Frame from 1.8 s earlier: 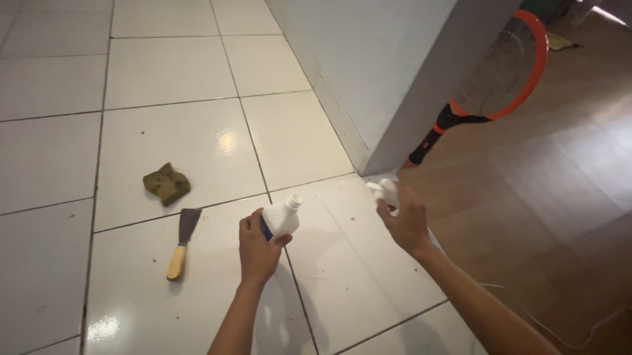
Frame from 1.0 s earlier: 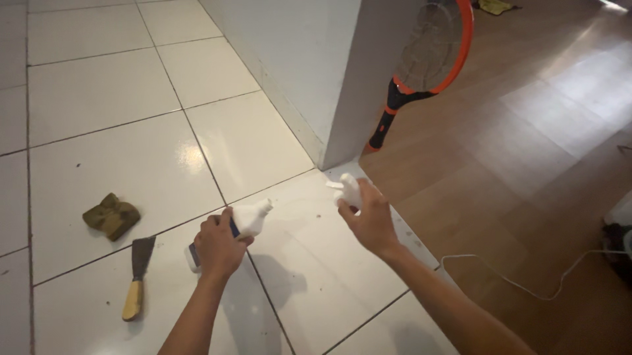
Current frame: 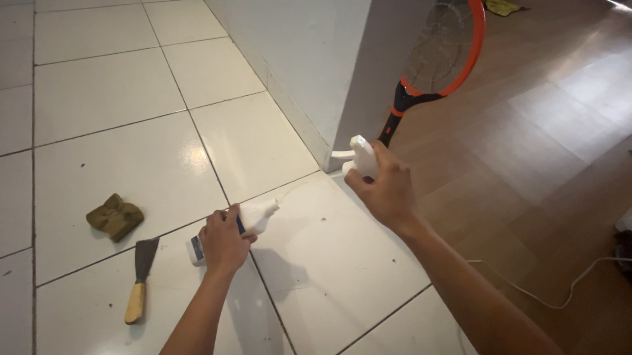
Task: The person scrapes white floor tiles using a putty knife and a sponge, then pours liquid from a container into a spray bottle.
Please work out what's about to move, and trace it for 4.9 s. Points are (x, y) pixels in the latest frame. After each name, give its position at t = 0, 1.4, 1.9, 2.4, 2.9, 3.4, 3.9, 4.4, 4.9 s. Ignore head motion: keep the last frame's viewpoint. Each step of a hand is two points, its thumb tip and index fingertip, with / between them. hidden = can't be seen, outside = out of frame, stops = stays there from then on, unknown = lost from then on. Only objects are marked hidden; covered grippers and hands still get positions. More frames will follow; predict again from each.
white plastic bottle with blue label: (232, 232) (226, 231) (228, 229) (227, 230) (229, 231) (230, 215) (248, 234) (246, 225) (232, 230)
white trigger spray head: (360, 158) (341, 166) (342, 162) (361, 139) (362, 136) (341, 154) (327, 199) (313, 210) (395, 199)
left hand: (255, 238)/(237, 206) (250, 237)/(231, 205) (250, 238)/(234, 206) (248, 238)/(232, 205) (250, 236)/(230, 204) (251, 226)/(227, 188) (267, 249)/(249, 205) (264, 245)/(256, 201) (252, 240)/(236, 203)
right hand: (351, 170)/(362, 156) (333, 176)/(342, 161) (335, 172)/(345, 160) (349, 152)/(359, 142) (347, 148)/(356, 135) (327, 167)/(341, 156) (317, 210)/(328, 199) (307, 217)/(317, 205) (382, 205)/(398, 201)

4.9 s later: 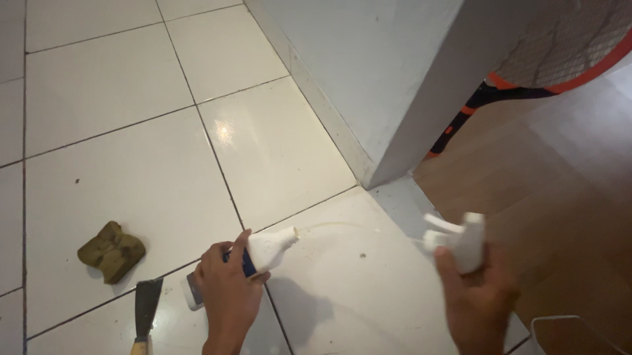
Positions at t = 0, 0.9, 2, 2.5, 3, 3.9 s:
white plastic bottle with blue label: (242, 264) (244, 268) (240, 270) (240, 270) (239, 269) (231, 255)
white trigger spray head: (462, 242) (418, 243) (436, 245) (405, 245) (436, 247) (389, 212)
left hand: (267, 277)/(247, 230) (267, 281)/(252, 233) (266, 284)/(254, 234) (264, 286)/(254, 235) (265, 281)/(255, 232) (254, 268)/(221, 232)
right hand: (444, 250)/(464, 242) (406, 254)/(427, 238) (416, 255)/(434, 242) (394, 254)/(406, 241) (418, 257)/(433, 246) (376, 222)/(390, 197)

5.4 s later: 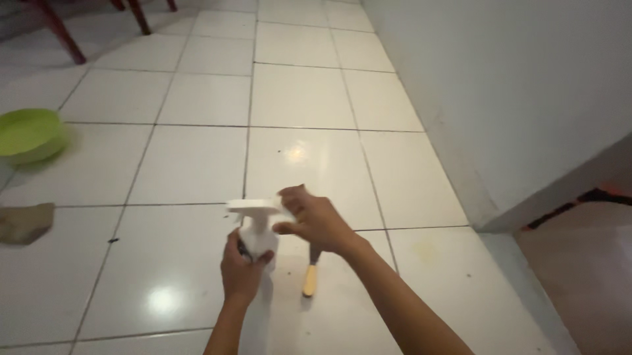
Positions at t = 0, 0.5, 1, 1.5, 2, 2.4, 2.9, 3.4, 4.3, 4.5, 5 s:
white plastic bottle with blue label: (257, 245) (206, 241) (191, 264) (191, 264) (191, 264) (191, 264) (191, 264) (191, 264) (191, 264) (191, 264) hidden
white trigger spray head: (255, 209) (193, 211) (154, 214) hidden hidden hidden hidden hidden hidden hidden hidden
putty knife with wooden handle: (312, 268) (324, 254) (376, 270) (452, 266) (444, 257) (434, 259) (436, 287) (450, 237) (451, 272) (442, 280) (456, 266)
olive-brown sponge: (304, 204) (304, 204) (299, 205) (354, 234) (381, 268) (384, 272) (382, 270) (380, 269) (385, 289) (391, 285) (395, 279)
left hand: (275, 255)/(249, 231) (220, 245)/(183, 230) (295, 228)/(293, 217) (350, 243)/(348, 237) (372, 280)/(373, 274) (373, 281)/(374, 276) (373, 279)/(373, 275) (373, 279)/(373, 275) (376, 301)/(375, 293) (381, 296)/(380, 291) (385, 290)/(383, 288)
right hand: (279, 233)/(281, 203) (315, 275)/(333, 254) (381, 290)/(386, 277) (453, 279)/(449, 265) (446, 267)/(442, 262) (438, 273)/(429, 264) (442, 308)/(434, 298) (452, 243)/(457, 250) (450, 285)/(444, 271) (442, 292)/(437, 286) (459, 274)/(453, 271)

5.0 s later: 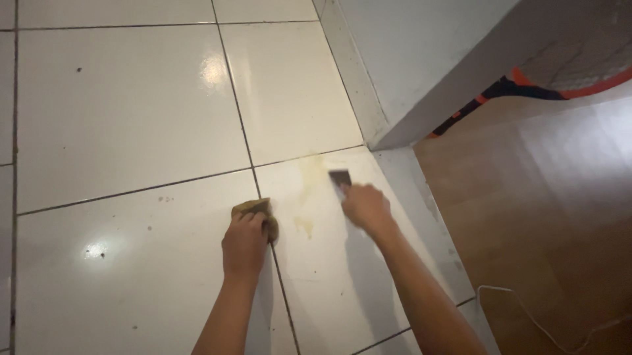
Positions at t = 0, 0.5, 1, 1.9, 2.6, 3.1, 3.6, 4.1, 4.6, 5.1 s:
putty knife with wooden handle: (345, 186) (369, 193) (387, 198) (387, 183) (371, 189) (371, 234) (368, 225) (368, 221) (364, 213) (370, 186)
olive-brown sponge: (255, 217) (256, 218) (253, 219) (252, 220) (254, 221) (257, 220) (265, 233) (270, 240) (268, 235) (292, 258)
left hand: (265, 226)/(263, 224) (264, 225)/(263, 222) (265, 227)/(263, 225) (262, 230)/(260, 227) (264, 229)/(263, 228) (266, 229)/(265, 225) (277, 246)/(275, 242) (280, 250)/(278, 252) (281, 249)/(279, 251) (300, 276)/(300, 272)
right hand: (349, 195)/(346, 191) (369, 202)/(375, 207) (392, 206)/(383, 195) (397, 193)/(383, 181) (393, 196)/(370, 191) (384, 249)/(366, 224) (381, 244)/(365, 218) (378, 244)/(365, 218) (372, 240)/(363, 213) (376, 196)/(370, 187)

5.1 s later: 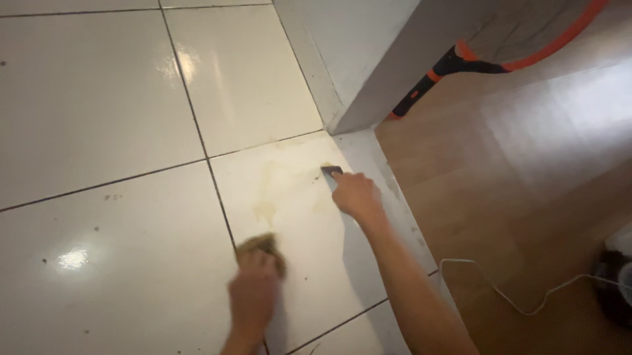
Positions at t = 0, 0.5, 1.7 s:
putty knife with wooden handle: (337, 176) (264, 179) (395, 210)
olive-brown sponge: (261, 253) (313, 254) (334, 245)
left hand: (270, 271)/(269, 267) (323, 274)/(327, 262) (346, 263)/(342, 248)
right hand: (343, 186)/(338, 177) (285, 192)/(258, 179) (407, 226)/(389, 207)

